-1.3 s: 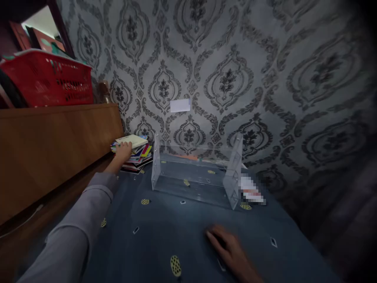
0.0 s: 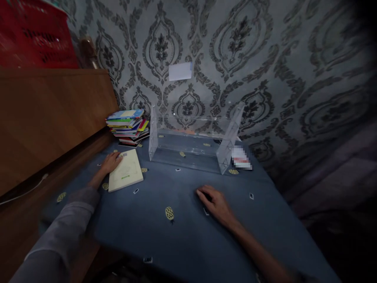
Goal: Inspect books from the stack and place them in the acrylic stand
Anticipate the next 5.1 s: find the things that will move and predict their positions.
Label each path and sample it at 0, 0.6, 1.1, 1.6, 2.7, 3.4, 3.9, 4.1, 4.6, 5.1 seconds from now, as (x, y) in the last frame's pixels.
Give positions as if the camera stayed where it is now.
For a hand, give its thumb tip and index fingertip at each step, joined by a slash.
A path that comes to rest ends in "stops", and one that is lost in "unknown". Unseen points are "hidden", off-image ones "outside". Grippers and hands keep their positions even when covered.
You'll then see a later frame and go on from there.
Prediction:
cream and green paperback book: (125, 169) (136, 192) (172, 211) (188, 211) (188, 212) (187, 214) (186, 209) stops
left hand: (121, 156)/(120, 153) (133, 174)/(131, 166) (173, 184)/(173, 174) (175, 176)/(179, 175) (192, 187)/(201, 185) (200, 185)/(212, 185) (201, 200)/(215, 202) (200, 214)/(216, 217) (201, 263)/(224, 267) (200, 253)/(217, 256)
right hand: (196, 190)/(196, 197) (201, 187)/(198, 191) (200, 189)/(196, 190) (209, 187)/(203, 186) (211, 184)/(207, 185) (211, 183)/(208, 184) (210, 182)/(207, 183) (208, 180)/(206, 182) (208, 181)/(207, 184) (210, 183)/(207, 185)

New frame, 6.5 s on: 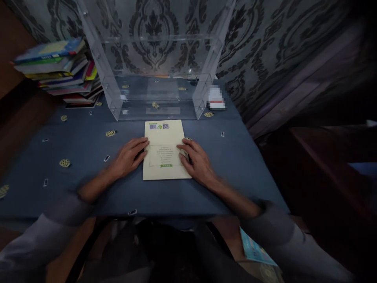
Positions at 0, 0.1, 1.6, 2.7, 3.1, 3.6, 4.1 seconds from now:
cream and green paperback book: (166, 149) (165, 148) (171, 169) (168, 169) (160, 166) (159, 162) (162, 159)
left hand: (146, 152)/(152, 142) (146, 162)/(152, 150) (145, 199)/(149, 183) (176, 153)/(173, 136) (180, 142)/(185, 133) (183, 144)/(186, 137) (193, 169)/(200, 163)
right hand: (181, 154)/(175, 147) (182, 161)/(175, 153) (179, 220)/(172, 201) (184, 163)/(187, 145) (184, 173)/(185, 156) (185, 169)/(192, 141) (195, 170)/(198, 142)

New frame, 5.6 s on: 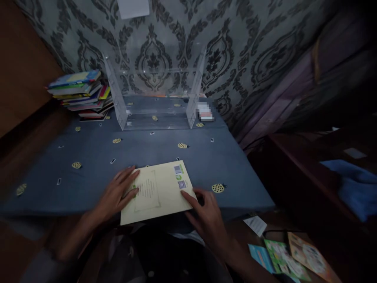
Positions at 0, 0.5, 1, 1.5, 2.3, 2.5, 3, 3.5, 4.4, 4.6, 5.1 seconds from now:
cream and green paperback book: (158, 191) (155, 169) (158, 145) (161, 155) (161, 156) (158, 156) stops
left hand: (135, 188)/(140, 171) (111, 154)/(130, 160) (147, 117)/(145, 121) (139, 135)/(145, 134) (144, 138)/(151, 136) (149, 137)/(156, 135) (163, 136)/(173, 133) (165, 136)/(174, 134) (166, 163)/(179, 164) (164, 176)/(180, 176) (147, 186)/(164, 181)
right hand: (189, 205)/(182, 192) (188, 170)/(186, 169) (183, 149)/(184, 162) (178, 155)/(177, 157) (175, 148)/(170, 146) (174, 149)/(170, 148) (175, 148)/(170, 148) (176, 145)/(172, 145) (179, 139)/(174, 138) (179, 141)/(174, 140) (171, 149)/(167, 144)

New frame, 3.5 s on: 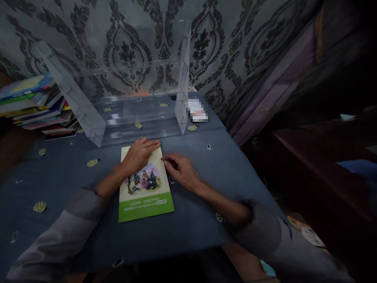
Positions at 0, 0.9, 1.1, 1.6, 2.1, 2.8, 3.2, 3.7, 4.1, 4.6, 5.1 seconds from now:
cream and green paperback book: (144, 180) (144, 176) (144, 178) (142, 179) (138, 178) (134, 177) stops
left hand: (151, 150)/(162, 144) (154, 190)/(170, 188) (152, 210)/(173, 207) (131, 229)/(153, 219) (102, 207)/(116, 197) (156, 191)/(154, 177) (156, 189)/(155, 178) (155, 185)/(156, 180) (154, 184)/(156, 180) (156, 192)/(154, 179) (111, 193)/(114, 181)
right hand: (165, 162)/(159, 162) (168, 155)/(162, 153) (167, 157)/(161, 155) (159, 167)/(154, 160) (159, 157)/(157, 152) (154, 148)/(151, 144) (162, 162)/(155, 156) (166, 168)/(162, 173) (167, 168)/(164, 174) (164, 189)/(162, 179) (165, 165)/(157, 163)

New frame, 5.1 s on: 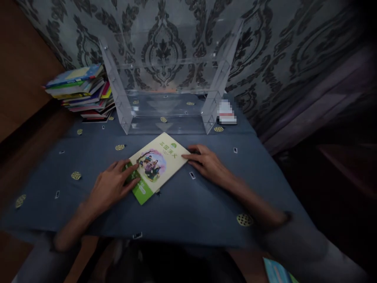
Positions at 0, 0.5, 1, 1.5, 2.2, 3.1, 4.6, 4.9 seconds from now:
cream and green paperback book: (156, 165) (157, 167) (158, 167) (159, 168) (159, 168) (163, 171) stops
left hand: (135, 175)/(138, 165) (155, 200)/(160, 190) (154, 200)/(160, 194) (153, 200)/(159, 195) (141, 180)/(144, 167) (156, 160)/(154, 153) (153, 149)/(163, 144) (154, 148)/(164, 144)
right hand: (188, 159)/(179, 156) (174, 167)/(166, 164) (163, 193)/(160, 194) (164, 197)/(162, 198) (170, 188)/(166, 185) (171, 168)/(168, 156) (185, 144)/(178, 137) (187, 142)/(179, 136)

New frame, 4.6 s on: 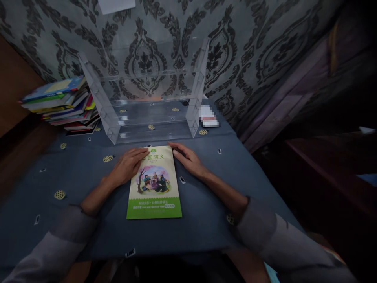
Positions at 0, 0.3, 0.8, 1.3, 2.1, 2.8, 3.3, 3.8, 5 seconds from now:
left hand: (142, 158)/(152, 152) (143, 158)/(153, 152) (149, 157)/(159, 152) (161, 155)/(173, 151) (162, 154)/(175, 151) (163, 159)/(176, 157) (163, 168)/(176, 166) (165, 180)/(180, 181) (158, 235)/(178, 224)
right hand: (172, 151)/(166, 144) (174, 149)/(166, 143) (176, 145)/(168, 141) (178, 143)/(169, 140) stops

